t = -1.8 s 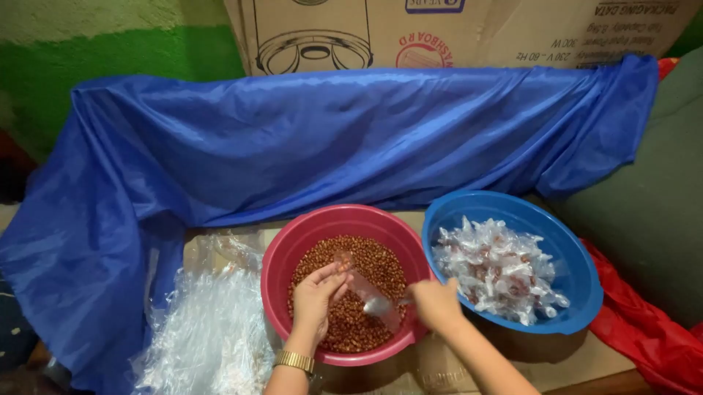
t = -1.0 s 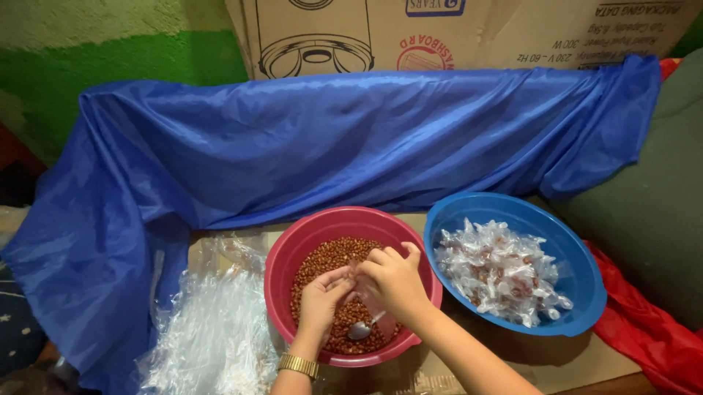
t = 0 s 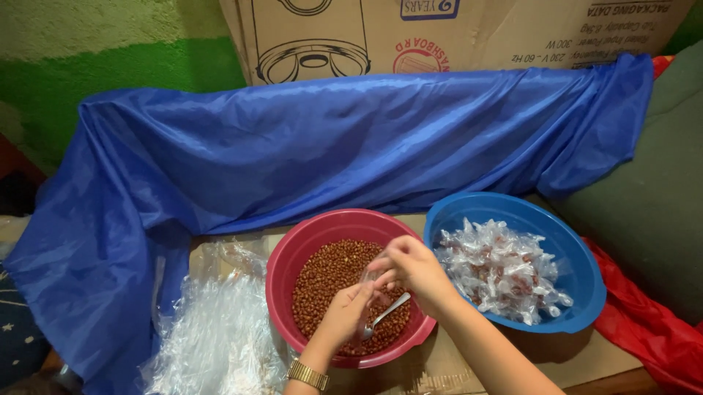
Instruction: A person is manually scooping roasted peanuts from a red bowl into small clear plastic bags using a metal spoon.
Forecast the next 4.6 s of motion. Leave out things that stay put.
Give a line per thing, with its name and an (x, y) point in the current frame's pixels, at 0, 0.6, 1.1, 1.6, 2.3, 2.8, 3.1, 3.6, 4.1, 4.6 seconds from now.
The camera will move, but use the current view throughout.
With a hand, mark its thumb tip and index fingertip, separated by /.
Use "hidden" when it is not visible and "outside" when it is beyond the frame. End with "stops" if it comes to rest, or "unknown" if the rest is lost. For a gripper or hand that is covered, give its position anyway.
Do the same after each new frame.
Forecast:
small clear plastic bag: (368, 287) (378, 296) (368, 304) (392, 342) (375, 319) (371, 289) (374, 284) (372, 285) (373, 293) (382, 297)
left hand: (373, 282)/(387, 302) (373, 291)/(386, 315) (365, 292)/(371, 285) (386, 352)/(393, 343) (371, 289)/(379, 287) (369, 282)/(379, 283) (369, 283)/(378, 281) (381, 288)/(382, 294) (374, 296)/(375, 298) (391, 302)/(388, 298)
right hand: (386, 248)/(387, 256) (407, 296)/(375, 264) (370, 303)/(370, 321) (383, 336)/(378, 340) (380, 290)/(377, 287) (364, 292)/(378, 292) (371, 291)/(378, 297) (382, 291)/(389, 295) (378, 295)/(380, 305) (384, 283)/(379, 286)

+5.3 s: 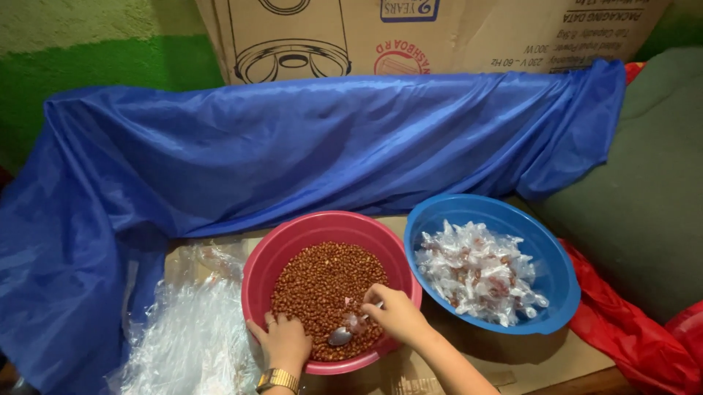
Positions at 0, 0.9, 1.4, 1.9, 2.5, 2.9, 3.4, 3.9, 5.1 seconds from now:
small clear plastic bag: hidden hidden hidden (228, 295) (147, 299) (282, 233) (355, 309) (350, 328) (292, 310)
left hand: (309, 336)/(298, 330) (203, 332)/(196, 312) (207, 319)/(213, 325) (230, 286)/(212, 296) (139, 305)/(140, 308) (279, 253)/(275, 250) (352, 324)/(355, 299) (356, 312)/(337, 315) (295, 284)/(297, 273)
right hand: (362, 306)/(364, 308) (351, 338)/(356, 336) (350, 339)/(357, 340) (351, 340)/(357, 339) (350, 341)/(359, 342) (356, 310)/(359, 332) (362, 285)/(361, 287) (357, 287)/(353, 291) (382, 316)/(377, 315)

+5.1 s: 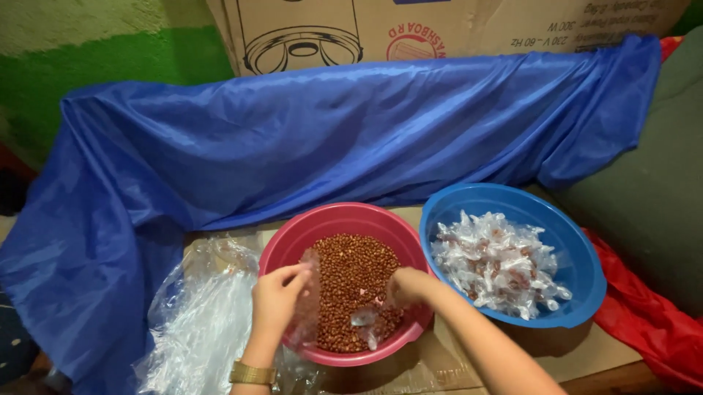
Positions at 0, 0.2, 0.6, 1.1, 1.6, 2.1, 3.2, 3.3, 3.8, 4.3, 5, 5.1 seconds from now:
metal spoon: (376, 312) (378, 303) (373, 267) (358, 288) (378, 242) (385, 244) (377, 256) (372, 256) (385, 270) (378, 301) (371, 317) (371, 317)
small clear plastic bag: (306, 302) (305, 300) (312, 312) (312, 314) (314, 314) (337, 316) (368, 323) (369, 323) (361, 311) (356, 304) (364, 312) (365, 315)
left hand: (310, 276)/(311, 265) (307, 275)/(304, 260) (309, 280)/(307, 284) (308, 279)/(302, 289) (312, 279)/(305, 290) (328, 284)/(328, 293) (357, 288)/(357, 269) (357, 286)/(358, 268) (342, 276)/(336, 254) (342, 272)/(333, 249) (361, 288)/(362, 267) (362, 289)/(364, 269)
right hand: (397, 307)/(392, 306) (393, 289)/(389, 300) (388, 255)/(382, 260) (383, 269)/(372, 276) (421, 209)/(405, 227) (431, 204)/(418, 225) (391, 220)/(393, 246) (377, 226)/(389, 252) (394, 251)/(396, 259) (397, 294)/(394, 296) (364, 263)/(366, 268) (370, 260)/(372, 270)

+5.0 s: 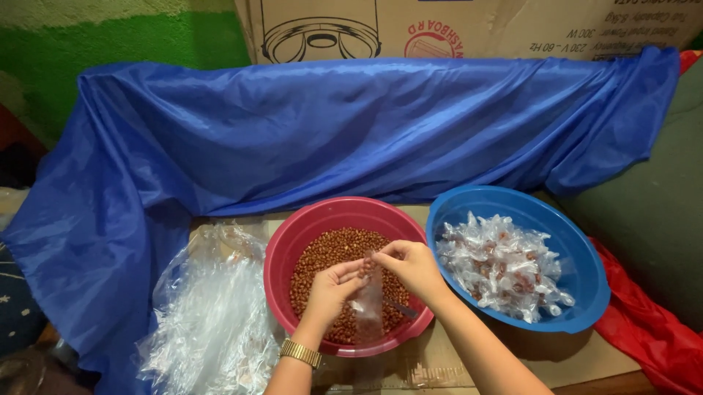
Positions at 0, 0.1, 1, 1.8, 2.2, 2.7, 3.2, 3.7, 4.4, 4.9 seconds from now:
small clear plastic bag: (369, 304) (370, 307) (365, 306) (366, 261) (372, 230) (390, 262) (384, 283) (379, 315) (390, 290) (372, 256)
left hand: (367, 281)/(370, 260) (369, 281)/(371, 262) (355, 270)/(357, 265) (360, 266)/(342, 245) (374, 243)/(383, 252) (376, 264)/(387, 291) (367, 286)/(371, 287) (386, 308)/(386, 305) (386, 279)/(390, 278) (371, 268)/(381, 271)
right hand: (372, 256)/(374, 261) (378, 253)/(379, 264) (367, 258)/(365, 260) (362, 229)/(359, 224) (383, 199)/(380, 196) (407, 259)/(387, 223) (409, 286)/(389, 291) (386, 289)/(384, 295) (396, 269)/(385, 254) (365, 276)/(377, 279)

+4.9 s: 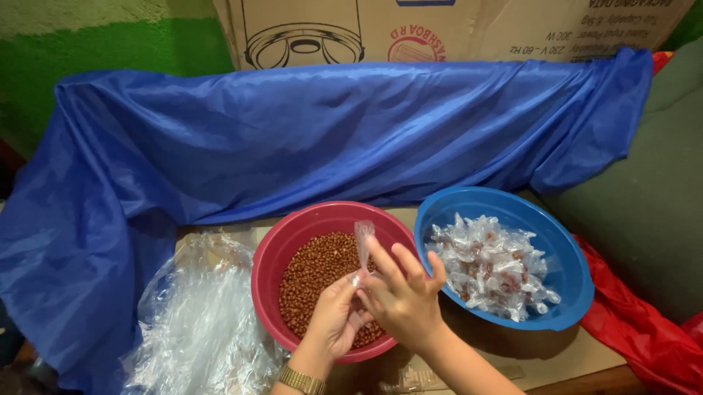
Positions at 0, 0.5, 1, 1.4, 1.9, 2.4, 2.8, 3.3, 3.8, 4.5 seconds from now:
small clear plastic bag: (358, 317) (358, 317) (358, 317) (358, 317) (360, 318) (370, 288) (418, 253) (514, 203) (504, 228) hidden
small clear plastic bag: (362, 261) (369, 261) (363, 272) (363, 272) (447, 247) (458, 235) hidden hidden hidden hidden
left hand: (362, 272)/(372, 275) (371, 271)/(375, 270) (370, 279)/(375, 273) (378, 290)/(384, 285) (356, 311)/(355, 304) (372, 288)/(368, 286) (425, 261)/(422, 254) (315, 345)/(301, 363) (301, 298)/(312, 271) (207, 299)/(200, 287)
right hand: (355, 282)/(367, 284) (377, 268)/(377, 271) (374, 276)/(374, 282) (371, 273)/(377, 279) (466, 232)/(463, 232) (472, 235)/(478, 226) (416, 251)/(417, 244) (502, 210)/(504, 199) (467, 268)/(471, 248) (423, 306)/(431, 298)

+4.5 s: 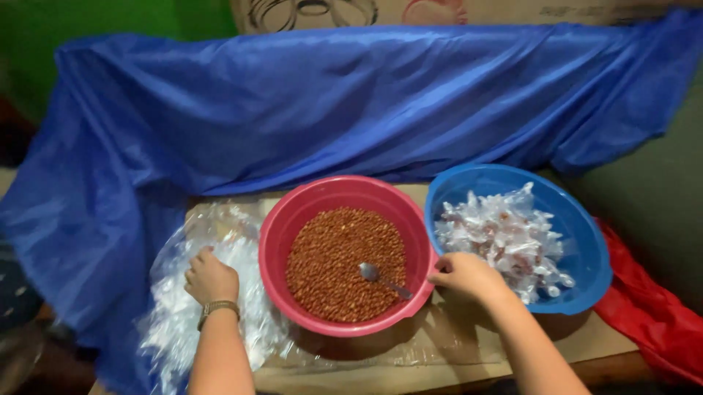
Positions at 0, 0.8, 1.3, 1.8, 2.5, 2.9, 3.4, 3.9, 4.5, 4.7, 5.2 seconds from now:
metal spoon: (383, 281) (383, 281) (383, 281) (383, 281) (383, 281) (383, 281) (383, 281) (378, 274) (372, 260) (367, 267) (390, 205)
small clear plastic bag: hidden hidden hidden (294, 211) (358, 263) (344, 279) (308, 268) (320, 254) (328, 249) (322, 251) (325, 244)
left hand: (217, 264)/(211, 252) (275, 298)/(272, 298) (282, 293)/(277, 298) (287, 215)/(283, 212) (348, 235)/(352, 226) (332, 238)/(336, 234) (300, 231)/(294, 229) (303, 230)/(300, 218) (303, 229)/(301, 220) (308, 235)/(302, 235) (311, 234)/(311, 221)
right hand: (427, 278)/(435, 270) (425, 271)/(433, 278) (417, 271)/(421, 272) (393, 256)/(397, 252) (358, 280)/(356, 288) (360, 330)/(360, 336) (391, 263)/(399, 264) (394, 281)/(402, 276) (381, 257)/(379, 257) (372, 266)/(368, 268) (427, 192)/(424, 195)

